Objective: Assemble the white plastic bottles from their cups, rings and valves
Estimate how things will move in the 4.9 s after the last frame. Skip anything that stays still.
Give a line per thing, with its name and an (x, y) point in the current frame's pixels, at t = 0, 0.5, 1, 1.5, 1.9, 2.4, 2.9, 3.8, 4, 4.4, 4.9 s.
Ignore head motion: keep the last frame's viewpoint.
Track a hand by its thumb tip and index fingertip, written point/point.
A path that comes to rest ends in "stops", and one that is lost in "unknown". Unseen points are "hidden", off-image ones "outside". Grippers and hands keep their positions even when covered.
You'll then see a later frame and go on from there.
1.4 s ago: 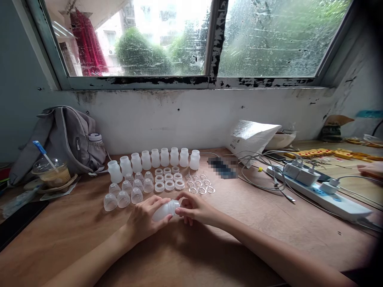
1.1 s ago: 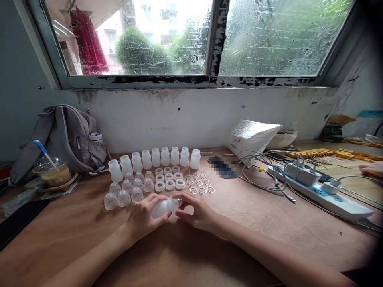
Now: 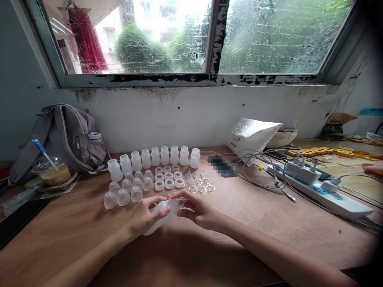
white plastic bottle: (157, 217) (167, 217) (159, 218) (158, 225) (163, 212) (163, 212) (163, 210) (165, 218) (169, 214) (171, 209) (186, 199)
white screw ring with clear nipple: (175, 205) (182, 213) (176, 207) (176, 212) (177, 210) (176, 207) (177, 204) (180, 211) (182, 209) (173, 189) (177, 182)
left hand: (169, 209)/(169, 203) (172, 220)/(173, 205) (171, 213)/(169, 204) (172, 215)/(169, 210) (175, 223)/(168, 203) (174, 224)/(169, 200) (170, 218)/(168, 198) (174, 227)/(174, 210) (172, 220)/(171, 203) (168, 208)/(170, 189) (137, 181)/(142, 174)
right hand: (178, 213)/(171, 200) (177, 195)/(180, 213) (176, 219)/(169, 203) (177, 226)/(168, 206) (178, 208)/(174, 204) (177, 218)/(175, 204) (175, 213)/(176, 204) (174, 203)/(181, 212) (175, 194)/(180, 205) (173, 207)/(172, 196) (182, 190)/(178, 189)

